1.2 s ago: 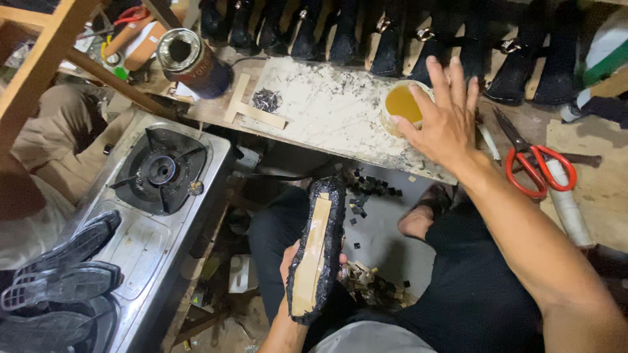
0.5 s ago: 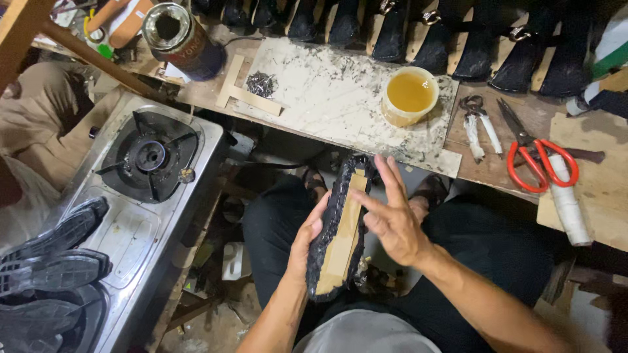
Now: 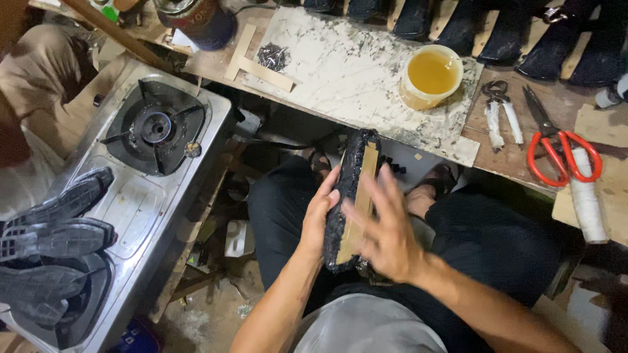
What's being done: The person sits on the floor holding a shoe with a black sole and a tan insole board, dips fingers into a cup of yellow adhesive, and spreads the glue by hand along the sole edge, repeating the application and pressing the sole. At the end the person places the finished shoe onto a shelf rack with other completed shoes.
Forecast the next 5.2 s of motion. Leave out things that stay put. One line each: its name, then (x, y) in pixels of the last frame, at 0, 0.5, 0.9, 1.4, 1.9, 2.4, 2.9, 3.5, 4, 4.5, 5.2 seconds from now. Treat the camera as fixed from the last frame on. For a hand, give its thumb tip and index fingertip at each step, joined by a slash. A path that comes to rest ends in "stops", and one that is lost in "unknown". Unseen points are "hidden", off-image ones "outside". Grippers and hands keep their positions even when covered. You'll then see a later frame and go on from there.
black buckled shoe on a wooden last: (353, 201) (353, 201) (344, 207) (340, 203) (357, 201) (354, 204) (350, 228) (360, 239) (359, 228) (339, 254) (367, 218)
left hand: (334, 193)/(341, 167) (338, 194)/(341, 170) (327, 196)/(335, 175) (321, 195)/(330, 172) (336, 188)/(350, 169) (332, 194)/(346, 172) (315, 217)/(348, 183) (345, 208)/(368, 199) (347, 209)/(354, 188) (314, 211)/(354, 217) (346, 216)/(356, 200)
right hand: (359, 235)/(348, 207) (354, 240)/(348, 220) (404, 146)/(407, 135) (422, 101)/(427, 105) (365, 253)/(345, 235) (366, 254)/(355, 231) (363, 310)/(349, 280) (360, 307)/(351, 274) (355, 297)/(346, 275) (400, 268)/(407, 207) (400, 263)/(411, 217)

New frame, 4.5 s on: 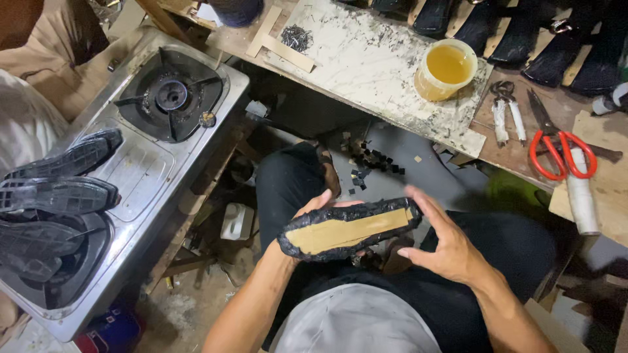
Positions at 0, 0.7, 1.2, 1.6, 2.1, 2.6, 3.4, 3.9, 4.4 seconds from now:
black buckled shoe on a wooden last: (349, 230) (375, 201) (372, 194) (448, 84) outside outside outside stops
black buckled shoe on a wooden last: hidden hidden hidden outside outside outside outside outside (368, 189)
left hand: (326, 189)/(363, 201) (358, 195)/(366, 184) (341, 178)/(356, 172) (319, 171)/(318, 154) (319, 173)/(321, 157) (322, 172)/(325, 155) (325, 169)/(327, 153) (324, 171)/(325, 155) (348, 170)/(365, 159)
right hand: (404, 251)/(416, 192) (401, 252)/(412, 210) (406, 246)/(413, 200) (471, 165)/(502, 114) outside outside outside outside (398, 242)/(392, 208)

